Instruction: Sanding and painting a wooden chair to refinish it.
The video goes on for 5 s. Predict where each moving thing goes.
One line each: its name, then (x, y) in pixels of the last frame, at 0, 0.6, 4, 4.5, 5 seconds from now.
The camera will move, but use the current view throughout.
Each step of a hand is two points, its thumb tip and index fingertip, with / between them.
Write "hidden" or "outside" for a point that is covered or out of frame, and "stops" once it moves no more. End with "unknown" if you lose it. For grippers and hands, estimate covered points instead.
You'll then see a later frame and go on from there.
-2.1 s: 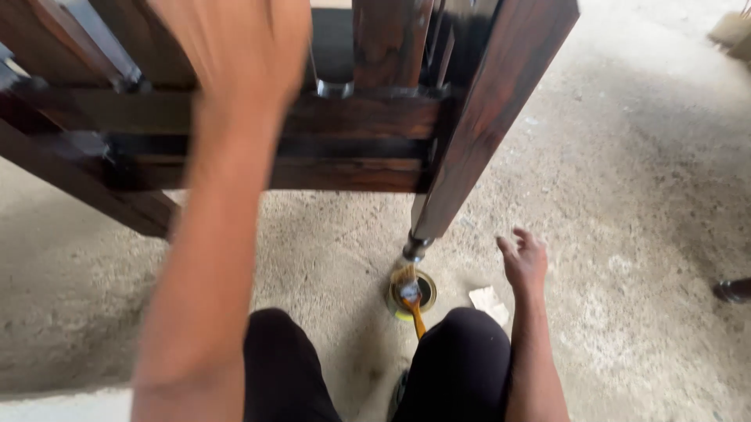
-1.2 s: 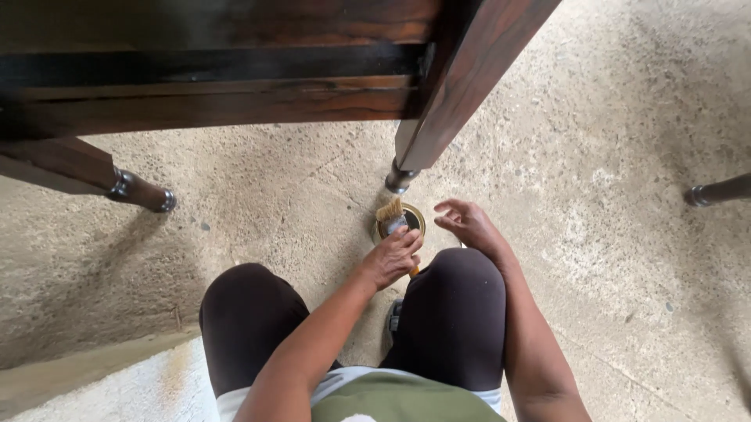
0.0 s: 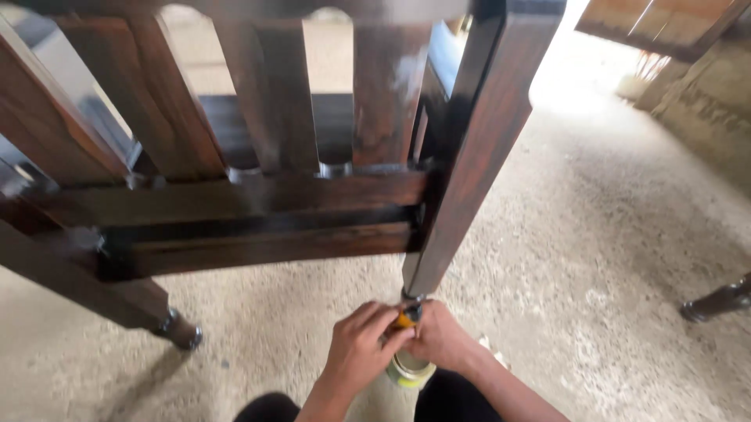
paintbrush with orange handle: (407, 318) (428, 142) outside outside (594, 11)
left hand: (409, 331)/(399, 312) (281, 309)/(273, 303) unknown
right hand: (401, 338)/(395, 321) (426, 135)/(428, 112) outside outside outside

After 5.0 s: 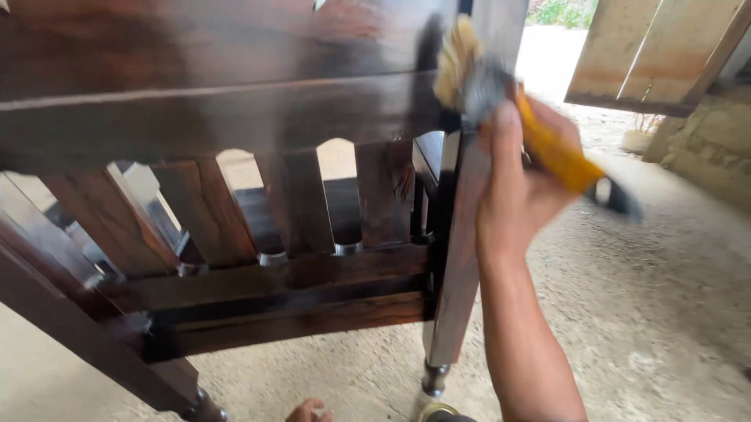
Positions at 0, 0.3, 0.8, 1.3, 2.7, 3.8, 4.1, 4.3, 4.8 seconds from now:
paintbrush with orange handle: (530, 127) (426, 249) (436, 224) (426, 258) (445, 384) (392, 321) (453, 392) (475, 405) (481, 420)
left hand: (332, 414)/(320, 406) (333, 415)/(323, 408) (337, 414)/(326, 405) (335, 418)/(324, 412) (297, 396)/(310, 416) (288, 390)/(300, 402) (292, 389)/(301, 397) (308, 388)/(290, 387) (324, 391)/(298, 384)
right hand: (499, 115)/(508, 107) (422, 241)/(425, 227) (425, 219)/(428, 206) (420, 256)/(422, 245) (428, 380)/(432, 365) (381, 331)/(380, 314) (440, 406)/(438, 395) (467, 420)/(463, 405) outside/(470, 418)

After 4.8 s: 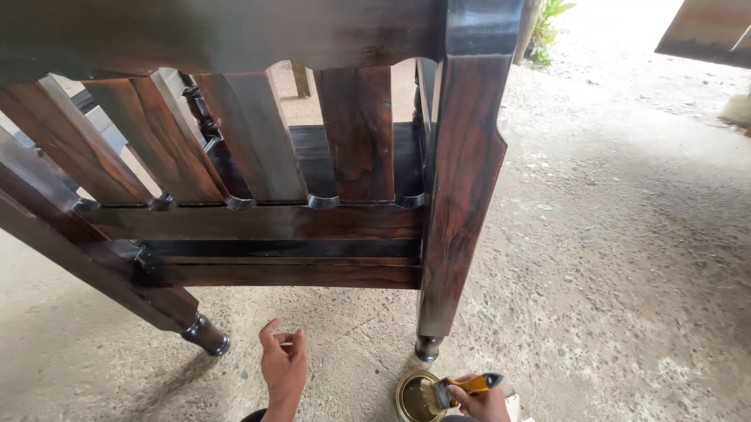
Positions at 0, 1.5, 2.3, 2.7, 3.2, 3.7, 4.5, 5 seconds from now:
paintbrush with orange handle: (461, 387) (416, 286) (350, 203) (375, 185) (365, 155) (372, 179) (252, 150) (250, 216)
left hand: (301, 333)/(278, 322) (285, 322)/(252, 307) (271, 337)/(252, 333) (276, 336)/(258, 333) (276, 335)/(261, 332) stops
right hand: (451, 388)/(451, 383) (396, 295)/(399, 279) (348, 189)/(344, 176) (359, 186)/(361, 169) (341, 159)/(342, 145) (352, 190)/(352, 166) (231, 153)/(236, 134) (239, 220)/(237, 198)

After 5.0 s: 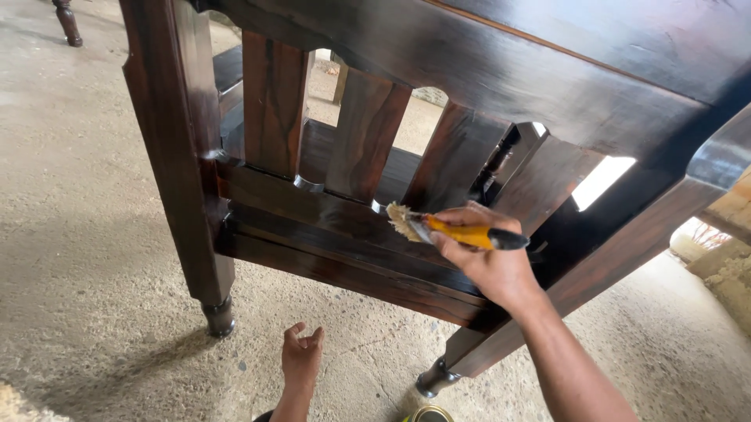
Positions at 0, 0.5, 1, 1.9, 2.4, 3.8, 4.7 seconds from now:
paintbrush with orange handle: (452, 231) (449, 251) (455, 224) outside outside outside outside
left hand: (322, 329)/(303, 325) (320, 329)/(303, 325) (322, 328)/(308, 324) (394, 280)/(391, 253) (459, 264)/(440, 263) (427, 405)/(435, 357) outside/(422, 377)
right hand: (440, 231)/(441, 211) (444, 252)/(446, 234) (448, 230)/(449, 212) outside outside outside outside

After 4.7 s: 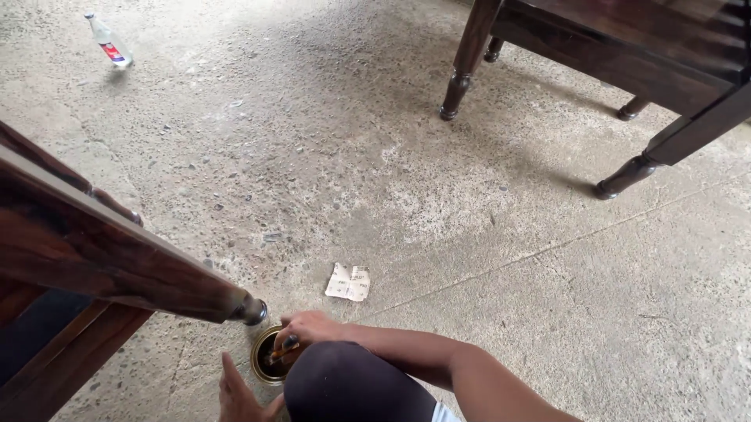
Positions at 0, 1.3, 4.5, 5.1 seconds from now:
piece of sandpaper: (347, 281) (346, 274) outside outside
left hand: (289, 391)/(220, 351) (293, 385)/(232, 342) outside outside
right hand: (286, 361)/(277, 350) (358, 293)/(349, 267) unknown

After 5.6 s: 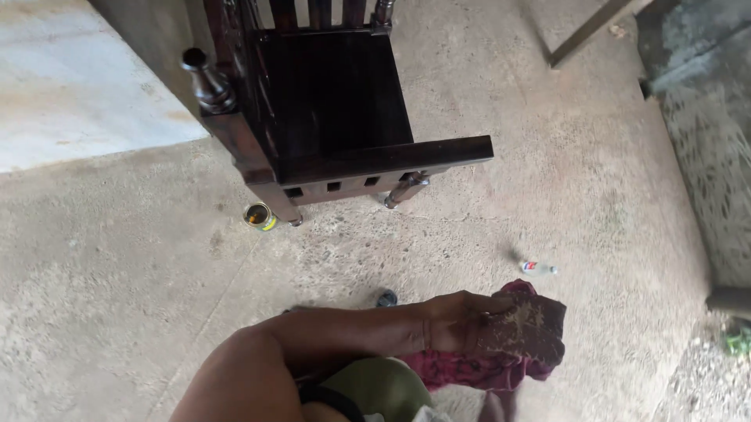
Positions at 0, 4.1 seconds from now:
piece of sandpaper: (523, 327) (368, 74)
pink cloth: (481, 365) (358, 88)

